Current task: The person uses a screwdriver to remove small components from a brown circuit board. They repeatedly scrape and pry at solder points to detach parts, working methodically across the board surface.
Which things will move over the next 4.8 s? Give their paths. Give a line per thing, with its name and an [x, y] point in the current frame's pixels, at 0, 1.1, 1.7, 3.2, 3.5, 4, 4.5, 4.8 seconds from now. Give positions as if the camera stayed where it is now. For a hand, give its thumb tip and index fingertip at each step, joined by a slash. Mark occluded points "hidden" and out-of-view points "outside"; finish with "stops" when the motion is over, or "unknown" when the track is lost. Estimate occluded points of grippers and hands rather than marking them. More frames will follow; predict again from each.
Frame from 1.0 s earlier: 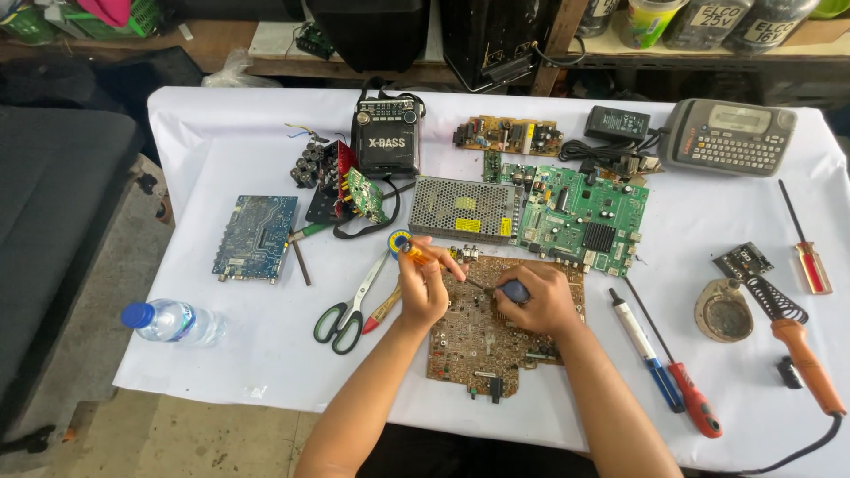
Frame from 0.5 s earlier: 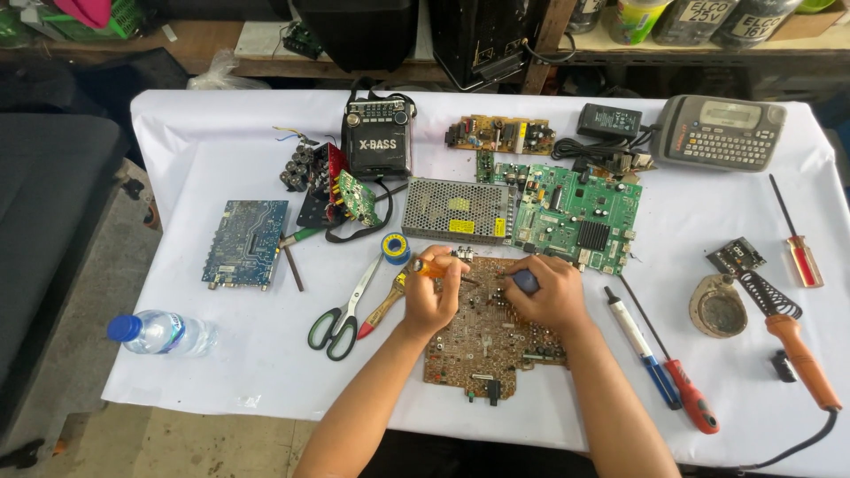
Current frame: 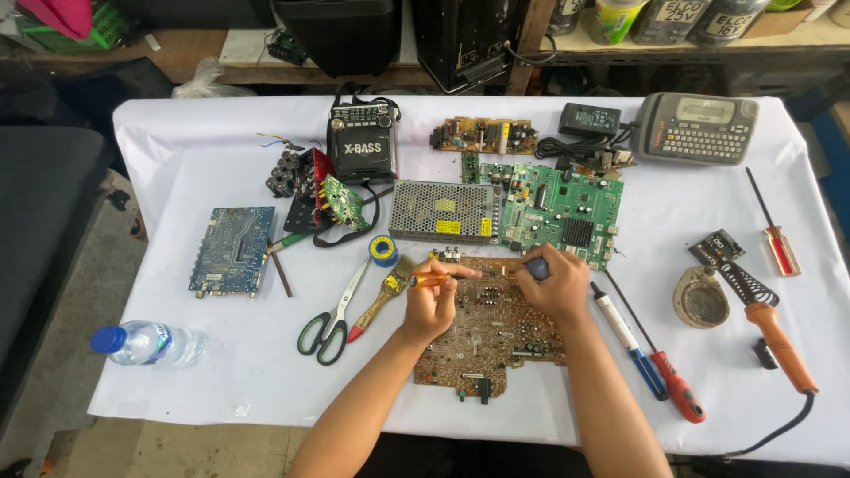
orange-handled screwdriver: [432, 280] [450, 284] [448, 285] [451, 290] [457, 289] [461, 287] [461, 296] [467, 299]
blue-handled screwdriver: [535, 268] [530, 270] [531, 273] [540, 273] [541, 273] [545, 278] [560, 286] [548, 288]
left hand: [454, 276]/[450, 271] [470, 283]/[467, 274] [468, 284]/[464, 272] [474, 288]/[468, 283] [478, 290]/[472, 285] [484, 286]/[478, 277] [487, 297]/[480, 288] [491, 300]/[484, 289]
right hand: [521, 268]/[524, 266] [518, 275]/[521, 271] [517, 276]/[520, 273] [524, 275]/[528, 275] [526, 276]/[531, 276] [532, 284]/[537, 280] [541, 286]/[546, 283] [532, 288]/[536, 284]

